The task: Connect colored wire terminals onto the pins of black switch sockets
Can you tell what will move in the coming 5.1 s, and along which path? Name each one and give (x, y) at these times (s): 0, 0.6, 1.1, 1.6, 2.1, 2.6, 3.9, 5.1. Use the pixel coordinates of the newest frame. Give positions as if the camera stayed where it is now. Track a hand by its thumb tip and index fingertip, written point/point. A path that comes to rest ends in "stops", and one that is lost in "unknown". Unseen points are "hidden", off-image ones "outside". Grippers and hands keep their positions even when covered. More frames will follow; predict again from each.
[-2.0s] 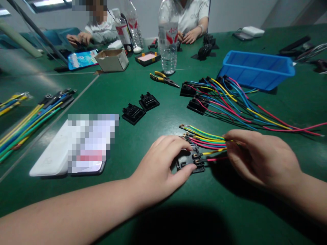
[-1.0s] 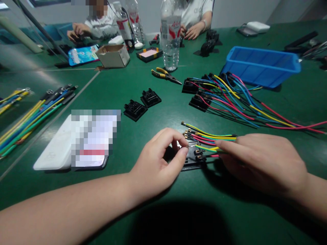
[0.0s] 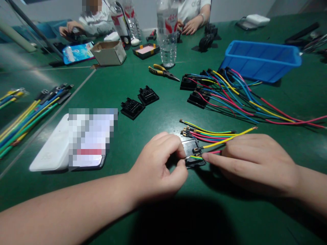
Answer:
black switch socket: (192, 152) (192, 152) (192, 152) (192, 152) (192, 147) stops
yellow-green striped wire: (201, 158) (201, 158) (203, 156) (204, 157) (207, 152) (203, 149) (201, 152) (201, 152)
left hand: (180, 160)/(182, 163) (180, 159)/(182, 166) (183, 158)/(184, 163) (186, 160)/(185, 162) (187, 154)/(185, 156) (182, 152)/(177, 155) (182, 142)/(182, 144) (182, 143)/(186, 137)
right hand: (219, 160)/(204, 158) (218, 167)/(206, 160) (219, 165)/(208, 158) (217, 160)/(210, 160) (216, 157)/(211, 154) (217, 156)/(209, 153) (214, 158)/(208, 157) (213, 158)/(208, 160)

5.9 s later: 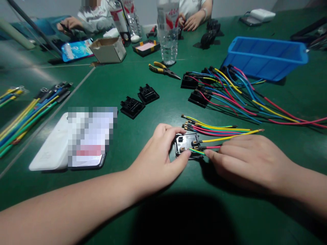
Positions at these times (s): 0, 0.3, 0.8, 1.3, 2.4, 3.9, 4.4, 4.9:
black switch socket: (188, 146) (191, 151) (195, 153) (198, 156) (194, 149) (189, 153) (187, 156) (189, 154)
yellow-green striped wire: (201, 152) (204, 162) (203, 162) (199, 165) (205, 159) (201, 159) (197, 162) (197, 162)
left hand: (188, 153)/(187, 134) (189, 160)/(194, 142) (194, 168)/(200, 142) (191, 165)/(207, 153) (199, 163)/(199, 135) (197, 158)/(190, 142) (197, 151)/(189, 144) (195, 151)/(189, 139)
right hand: (214, 158)/(208, 158) (209, 167)/(201, 140) (213, 156)/(202, 141) (208, 160)/(198, 135) (209, 159)/(198, 139) (213, 163)/(209, 164) (218, 170)/(202, 169) (216, 172)/(205, 171)

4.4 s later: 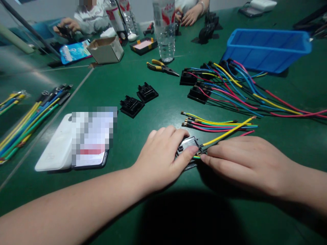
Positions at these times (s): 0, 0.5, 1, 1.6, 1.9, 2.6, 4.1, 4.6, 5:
yellow-green striped wire: (198, 157) (198, 157) (216, 171) stops
bunch of short colored wires: (211, 125) (211, 125) (211, 125) (211, 125) (203, 123) (202, 127) (204, 127) (202, 128) (202, 128)
left hand: (197, 147)/(190, 140) (196, 147)/(190, 135) (195, 149)/(190, 139) (197, 152)/(191, 145) (195, 149)/(192, 144) (191, 147)/(191, 141) (184, 137)/(182, 140) (180, 130)/(176, 127) (180, 131)/(177, 127)
right hand: (219, 164)/(203, 164) (217, 166)/(206, 166) (220, 155)/(212, 150) (214, 131)/(212, 116) (211, 129)/(207, 125) (212, 132)/(207, 132) (220, 131)/(212, 129) (218, 139)/(210, 138) (218, 142)/(208, 141)

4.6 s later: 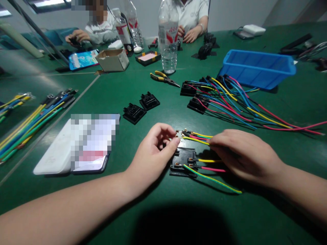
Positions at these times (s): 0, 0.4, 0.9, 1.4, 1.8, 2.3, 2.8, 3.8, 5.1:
bunch of short colored wires: (200, 138) (200, 138) (201, 138) (200, 139) (202, 136) (203, 134) (207, 133) (202, 135) (207, 138)
left hand: (180, 138)/(176, 136) (180, 140)/(177, 135) (181, 141)/(178, 138) (182, 144)/(179, 138) (180, 141)/(177, 132) (178, 142)/(178, 135) (178, 143)/(179, 138) (179, 143)/(181, 141) (178, 166)/(191, 149)
right hand: (215, 149)/(207, 148) (215, 152)/(206, 150) (217, 150)/(206, 146) (214, 150)/(205, 144) (215, 146)/(208, 141) (213, 135)/(208, 128) (219, 130)/(213, 120) (207, 142)/(208, 142) (220, 149)/(210, 147)

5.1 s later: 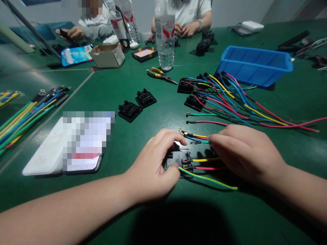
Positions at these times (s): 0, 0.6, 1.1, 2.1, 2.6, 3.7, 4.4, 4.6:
black switch socket: (178, 163) (181, 162) (187, 163) (190, 164) (189, 165) stops
green wire with terminal: (203, 142) (200, 153) (198, 153) (196, 154) (193, 156) (191, 156) stops
left hand: (174, 165)/(187, 147) (177, 167)/(187, 143) (183, 172)/(191, 146) (186, 170)/(191, 150) (186, 164)/(191, 150) (182, 155)/(188, 154) (181, 157)/(190, 155) (181, 154)/(188, 153)
right hand: (216, 147)/(206, 145) (213, 158)/(204, 153) (212, 157)/(205, 157) (212, 159)/(201, 158) (214, 161)/(198, 159) (214, 161)/(196, 157) (215, 162)/(196, 157) (213, 165)/(195, 159)

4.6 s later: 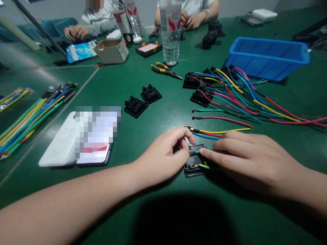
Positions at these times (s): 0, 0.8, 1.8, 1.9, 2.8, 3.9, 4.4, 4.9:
black switch socket: (195, 161) (191, 157) (189, 160) (189, 160) (191, 155) (188, 157) (192, 136) (202, 115)
yellow-green striped wire: (205, 167) (205, 167) (205, 167) (205, 167) (214, 157) (216, 166) (226, 138) (225, 119)
green wire with terminal: (197, 152) (191, 147) (193, 150) (193, 150) (202, 141) (206, 146) (213, 123) (219, 107)
left hand: (188, 149)/(195, 148) (183, 141)/(186, 145) (190, 140)/(188, 145) (190, 138)/(188, 143) (206, 172)/(196, 144) (193, 165)/(197, 148) (171, 125)/(172, 115) (173, 126)/(179, 126)
right hand: (220, 160)/(202, 154) (211, 170)/(194, 151) (212, 170)/(197, 153) (212, 170)/(197, 154) (213, 158)/(205, 145) (219, 148)/(212, 141) (232, 140)/(220, 136) (221, 123)/(225, 110)

